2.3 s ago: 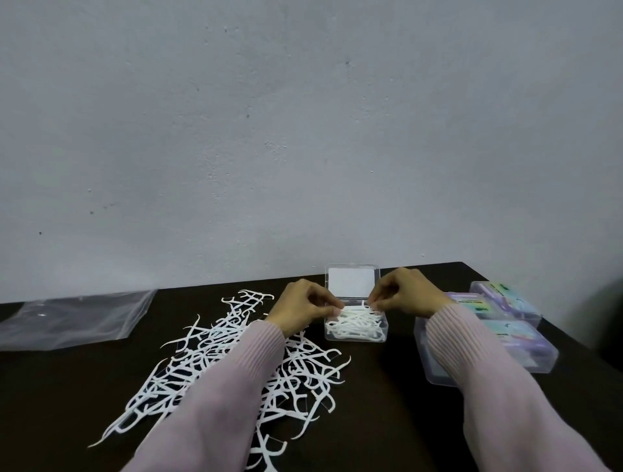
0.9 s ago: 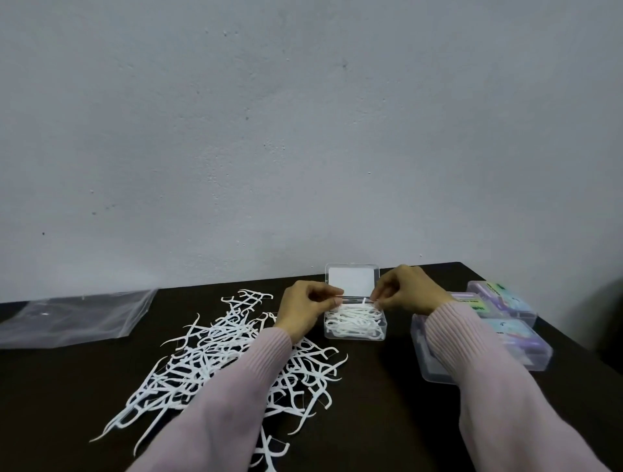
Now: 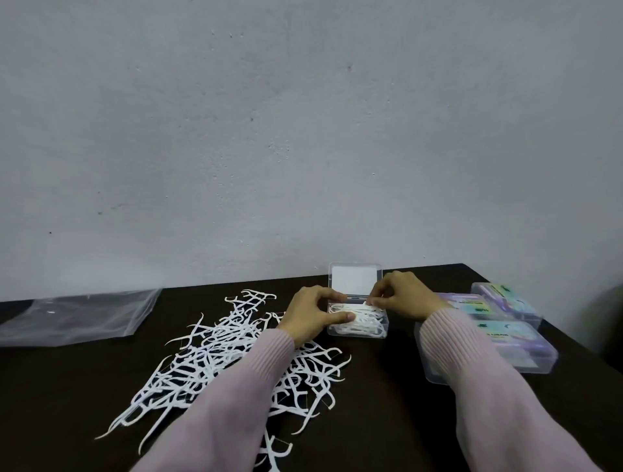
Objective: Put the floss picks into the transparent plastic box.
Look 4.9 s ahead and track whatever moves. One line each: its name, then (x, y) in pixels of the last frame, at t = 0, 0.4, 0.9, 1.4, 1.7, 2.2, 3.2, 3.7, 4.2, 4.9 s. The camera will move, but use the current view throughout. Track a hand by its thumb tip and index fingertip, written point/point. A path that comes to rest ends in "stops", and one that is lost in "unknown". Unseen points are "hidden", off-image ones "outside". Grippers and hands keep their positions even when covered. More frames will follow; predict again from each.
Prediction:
small bunch of white floss picks: hidden hidden hidden hidden hidden hidden (331, 289) (351, 292) (385, 281) (387, 272)
left hand: (354, 313)/(348, 294) (346, 305)/(342, 289) (339, 301)/(335, 287) (269, 326)/(275, 315) (214, 369)/(214, 330) (217, 364)/(221, 347) (263, 282)/(265, 275) (331, 289)/(332, 281) (358, 300)/(359, 292) (342, 303)/(349, 292)
right hand: (366, 300)/(364, 300) (358, 310)/(363, 302) (367, 295)/(364, 294) (288, 345)/(283, 327) (272, 370)/(267, 335) (273, 353)/(267, 341) (332, 286)/(335, 274) (359, 287)/(364, 280) (379, 273)/(384, 268) (388, 256)/(391, 257)

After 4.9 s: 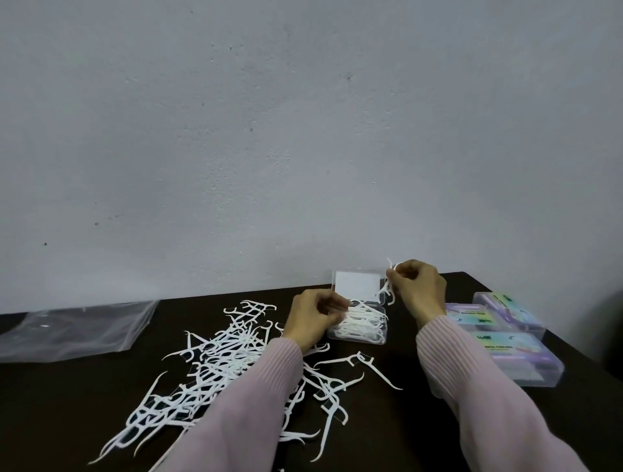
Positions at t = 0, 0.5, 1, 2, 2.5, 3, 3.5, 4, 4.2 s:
small bunch of white floss picks: (388, 282) (367, 280) (369, 280) (359, 294) (365, 289) (373, 277) (365, 274) (361, 304) (356, 307)
left hand: (343, 315)/(350, 304) (362, 299)/(359, 288) (345, 292)/(345, 288) (348, 291)/(352, 287) (332, 282)/(335, 278) (356, 313)/(357, 298) (323, 295)/(331, 287) (332, 297)/(340, 291) (334, 305)/(343, 294)
right hand: (389, 266)/(392, 267) (369, 261)/(372, 261) (373, 263)/(376, 261) (361, 283)/(358, 282) (360, 309)/(362, 285) (367, 289)/(368, 279) (356, 281)/(356, 274) (375, 296)/(375, 295) (372, 302)/(371, 299)

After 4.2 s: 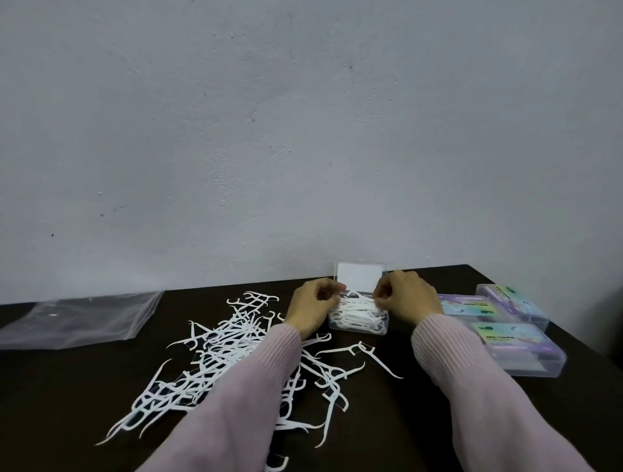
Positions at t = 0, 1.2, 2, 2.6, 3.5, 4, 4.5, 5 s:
small bunch of white floss picks: hidden hidden hidden hidden (275, 282) (324, 279) (376, 294) (368, 299)
left hand: (336, 296)/(345, 285) (299, 314)/(311, 308) (224, 374)/(231, 347) (239, 342)/(239, 331) (264, 290)/(266, 281) (332, 279)/(332, 269) (372, 292)/(373, 285) (345, 291)/(348, 283)
right hand: (375, 293)/(373, 291) (366, 346)/(360, 329) (264, 369)/(259, 344) (263, 356)/(262, 326) (314, 304)/(312, 301) (361, 293)/(359, 286) (395, 306)/(388, 294) (395, 307)/(390, 296)

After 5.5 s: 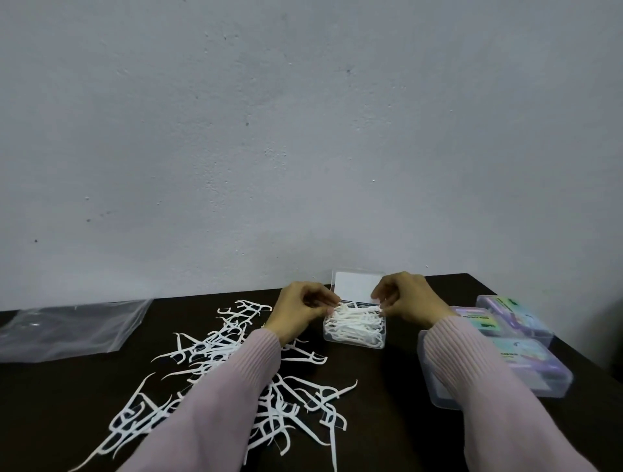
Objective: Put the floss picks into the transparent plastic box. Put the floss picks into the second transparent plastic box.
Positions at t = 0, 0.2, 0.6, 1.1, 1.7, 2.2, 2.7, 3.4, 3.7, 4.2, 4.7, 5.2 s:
clear plastic box with labelled lid: (355, 315) (355, 315) (355, 315) (351, 311) (351, 318) (350, 320) (350, 320) (345, 314) (328, 305) (317, 286) stops
pile of white floss picks: (222, 367) (222, 367) (222, 367) (222, 367) (222, 367) (222, 367) (222, 367) (222, 367) (222, 367) (222, 367) (229, 380) (215, 383)
left hand: (331, 310)/(338, 300) (336, 309)/(345, 299) (332, 303)/(340, 291) (322, 287)/(323, 277) (336, 308)/(342, 294) (338, 309)/(342, 294) (341, 313)/(343, 295) (321, 296)/(325, 288) (286, 290)/(294, 282) (252, 294)/(262, 286) (207, 306)/(230, 292) (201, 324)/(224, 317)
right hand: (382, 315)/(373, 299) (383, 317)/(374, 300) (385, 314)/(377, 306) (375, 271)/(372, 292) (364, 309)/(366, 298) (363, 326)/(361, 298) (361, 318)/(361, 299) (348, 319)/(340, 302) (334, 315)/(326, 291) (319, 308)/(315, 274) (273, 303)/(256, 285) (252, 321)/(232, 316)

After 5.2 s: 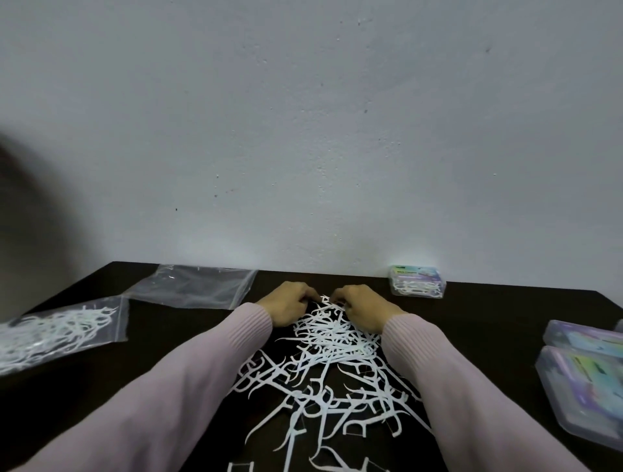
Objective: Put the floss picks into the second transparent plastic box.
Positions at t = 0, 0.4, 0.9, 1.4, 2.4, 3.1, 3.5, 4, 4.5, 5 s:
clear plastic box with labelled lid: (586, 393) (586, 393) (586, 393) (586, 393) (586, 393) (586, 393) (586, 393) (586, 393) (547, 378) (513, 365)
pile of white floss picks: (329, 355) (330, 377) (334, 390) (322, 402) (331, 402) (326, 442) (333, 439) (336, 417) stops
left hand: (302, 299)/(320, 296) (307, 325)/(328, 324) (265, 336)/(275, 325) (313, 343)/(308, 320) (307, 329)/(308, 322) (279, 449)/(297, 329) (331, 400)/(302, 308) (336, 319)/(330, 300) (490, 359)/(498, 338) (465, 350)/(479, 326)
right hand: (348, 304)/(327, 297) (366, 327)/(334, 323) (386, 346)/(383, 324) (332, 343)/(337, 323) (383, 338)/(368, 334) outside/(356, 347) (369, 382)/(382, 331) (338, 344)/(360, 307) (525, 374)/(542, 331) (498, 378)/(496, 328)

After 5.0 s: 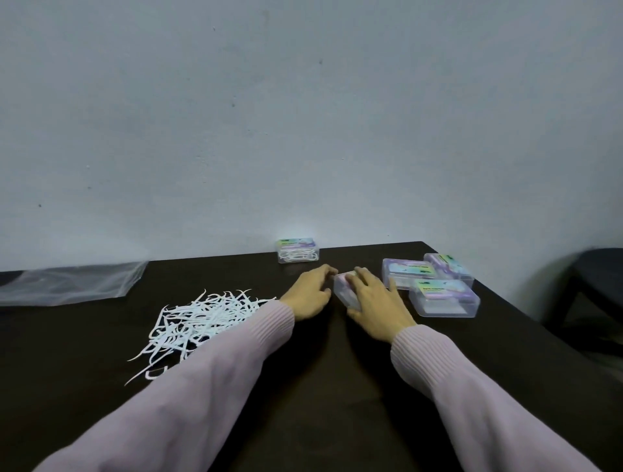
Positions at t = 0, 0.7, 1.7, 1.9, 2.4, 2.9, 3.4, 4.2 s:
clear plastic box with labelled lid: (350, 289) (328, 278) (329, 270) (327, 270) (327, 277) stops
left hand: (326, 289)/(337, 271) (315, 285)/(323, 265) (309, 257)/(315, 239) (303, 262)/(307, 227) (305, 277)/(304, 264) (267, 280)/(272, 266) (186, 320)/(198, 301) (200, 295)/(205, 285)
right hand: (345, 302)/(344, 268) (313, 294)/(335, 250) (322, 286)/(339, 257) (319, 293)/(337, 257) (318, 286)/(345, 262) (290, 294)/(285, 279) (216, 321)/(216, 295) (240, 288)/(236, 281)

